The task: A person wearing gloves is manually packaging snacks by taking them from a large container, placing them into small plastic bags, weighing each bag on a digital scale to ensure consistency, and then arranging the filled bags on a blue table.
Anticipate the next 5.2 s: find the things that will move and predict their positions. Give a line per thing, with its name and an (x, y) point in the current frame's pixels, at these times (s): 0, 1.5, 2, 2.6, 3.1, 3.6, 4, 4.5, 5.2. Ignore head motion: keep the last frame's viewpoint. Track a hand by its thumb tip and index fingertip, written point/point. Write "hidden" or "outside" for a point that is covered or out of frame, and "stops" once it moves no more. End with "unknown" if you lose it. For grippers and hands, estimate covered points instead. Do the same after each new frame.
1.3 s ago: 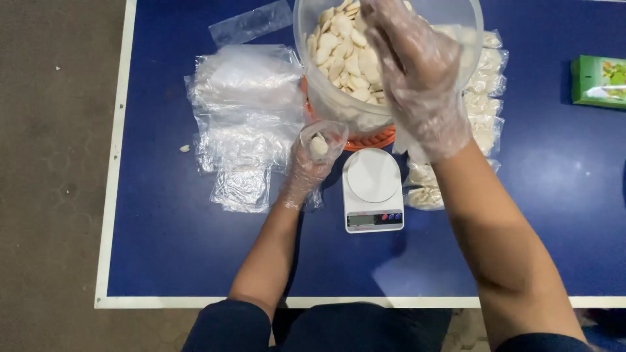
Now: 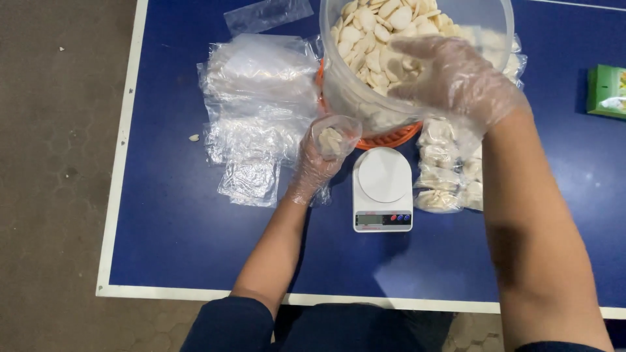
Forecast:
small clear plastic bag of snack chips: (332, 140) (330, 146) (330, 142) (336, 148) (383, 188) (431, 228) (477, 276) (472, 227) (469, 235)
left hand: (352, 143)/(340, 120) (352, 143)/(344, 126) (345, 144)/(343, 125) (355, 154)/(343, 125) (398, 195)/(398, 166) (425, 238)/(445, 215) (500, 259)/(518, 220) (500, 225)/(488, 202) (502, 227)/(496, 212)
right hand: (393, 98)/(391, 43) (376, 129)/(355, 116) (361, 84)/(350, 28) (406, 56)/(412, 29) (455, 108)/(456, 112) (493, 274)/(472, 249) (513, 263)/(488, 222) (511, 234)/(529, 208) (526, 212)/(550, 186)

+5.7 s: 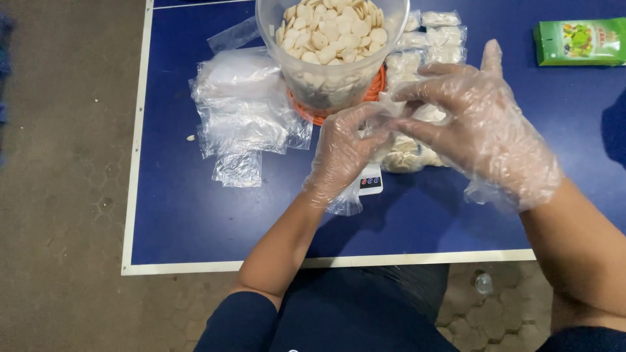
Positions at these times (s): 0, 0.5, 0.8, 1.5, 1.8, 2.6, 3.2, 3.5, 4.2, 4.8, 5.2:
small clear plastic bag of snack chips: (381, 137) (389, 132) (387, 127) (384, 139) (382, 141) (375, 134) (395, 150) (405, 156) (369, 216) (372, 180) (365, 133)
left hand: (397, 127)/(395, 116) (384, 107)/(401, 103) (392, 107)/(396, 99) (393, 114)/(388, 100) (382, 109)/(385, 95) (354, 88)/(363, 77) (374, 133)/(360, 112) (383, 150)/(370, 138) (329, 177)/(307, 193) (296, 138)/(279, 126) (361, 137)/(365, 119)
right hand: (392, 128)/(401, 106) (434, 80)/(457, 31) (363, 147)/(375, 137) (353, 154)/(367, 118) (351, 170)/(363, 134) (366, 158)/(369, 118) (391, 169)/(395, 150) (397, 171)/(402, 153) (367, 225)/(369, 210) (364, 187)/(371, 173) (371, 137)/(371, 121)

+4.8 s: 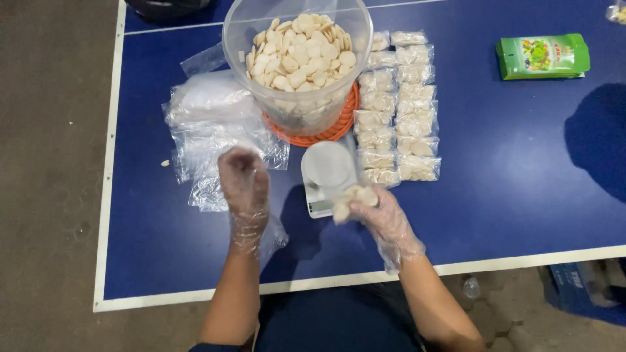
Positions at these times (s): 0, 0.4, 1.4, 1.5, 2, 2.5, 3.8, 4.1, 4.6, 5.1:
small clear plastic bag of snack chips: (352, 198) (341, 154) (342, 172) (343, 175) (333, 166) (337, 164) (325, 167) stops
left hand: (270, 165)/(253, 153) (336, 160)/(339, 141) (340, 158)/(344, 149) (337, 161)/(344, 150) (334, 168)/(335, 154) (335, 173)/(334, 158) (282, 167)/(284, 168) (292, 162)/(292, 159) (302, 160)/(303, 158) (308, 156)/(309, 157)
right hand: (343, 207)/(350, 192) (346, 159)/(346, 142) (335, 167)/(339, 153) (344, 168)/(341, 157) (348, 168)/(340, 151) (347, 168)/(356, 172) (493, 140)/(500, 155) (494, 141)/(502, 159) (499, 149)/(495, 147) (497, 143)/(500, 158)

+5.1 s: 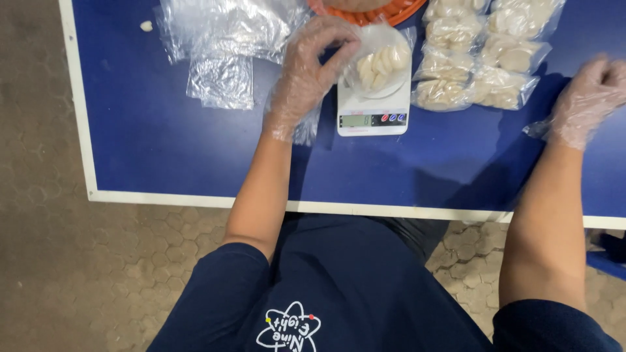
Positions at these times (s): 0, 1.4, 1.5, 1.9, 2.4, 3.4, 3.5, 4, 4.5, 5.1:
small clear plastic bag of snack chips: (381, 62) (411, 94) (408, 91) (394, 67) (390, 93) (483, 76) (496, 70) (510, 101) (476, 73) (460, 50)
left hand: (358, 42)/(358, 44) (426, 114)/(435, 57) (428, 119)/(433, 74) (405, 79)/(419, 44) (389, 4)/outside (508, 12)/outside (539, 9)/outside (516, 12)/outside outside (457, 44)/(462, 32)
right hand: (604, 63)/(598, 86) (443, 60)/(495, 8) (464, 42)/outside (390, 106)/(420, 42) (382, 111)/(405, 83) (498, 101)/(510, 63) (502, 98)/(513, 58) (517, 114)/(519, 83) (475, 93)/(501, 68) (430, 68)/(447, 51)

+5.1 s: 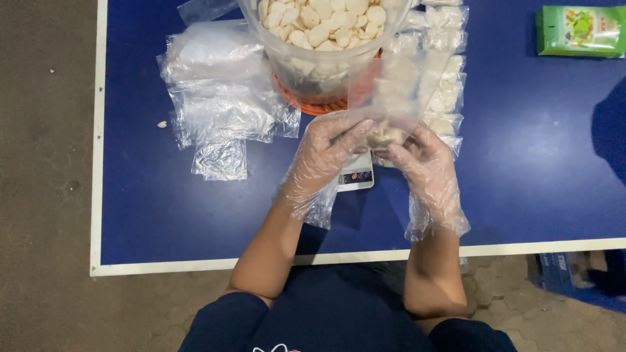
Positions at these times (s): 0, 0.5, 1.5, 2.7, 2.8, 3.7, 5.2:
small clear plastic bag of snack chips: (388, 129) (372, 143) (361, 167) (365, 149) (364, 147) (362, 158) (344, 144)
left hand: (380, 127)/(384, 120) (370, 138)/(371, 118) (349, 162)/(362, 148) (362, 160)/(356, 140) (362, 160)/(356, 137) (356, 160)/(358, 145) (345, 145)/(346, 130)
right hand: (372, 141)/(382, 130) (378, 132)/(378, 131) (376, 157)/(371, 145) (363, 155)/(373, 142) (363, 150)/(373, 143) (367, 150)/(363, 140) (348, 145)/(346, 127)

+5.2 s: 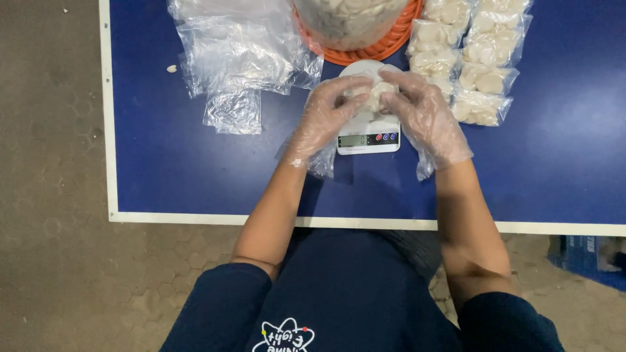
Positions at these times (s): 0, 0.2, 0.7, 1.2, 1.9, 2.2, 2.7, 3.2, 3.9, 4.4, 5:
small clear plastic bag of snack chips: (372, 98) (374, 91) (372, 91) (369, 92) (369, 92) (369, 92) (371, 89) (364, 103) (387, 128) (398, 131) (400, 139)
left hand: (372, 99)/(376, 81) (368, 92)/(370, 80) (363, 85)/(365, 74) (300, 80)/(301, 73) (302, 85)/(304, 80) (336, 87)/(333, 79) (372, 107)/(369, 74) (355, 96)/(380, 66) (408, 131)/(400, 104) (417, 124)/(419, 127) (419, 135)/(418, 121)
right hand: (377, 99)/(376, 77) (375, 92)/(377, 70) (386, 82)/(392, 62) (553, 107)/(536, 131) (570, 120)/(553, 144) (570, 116)/(552, 144) (573, 115)/(556, 142) (588, 136)/(560, 152) (420, 115)/(417, 126) (432, 105)/(428, 117) (428, 108)/(423, 118)

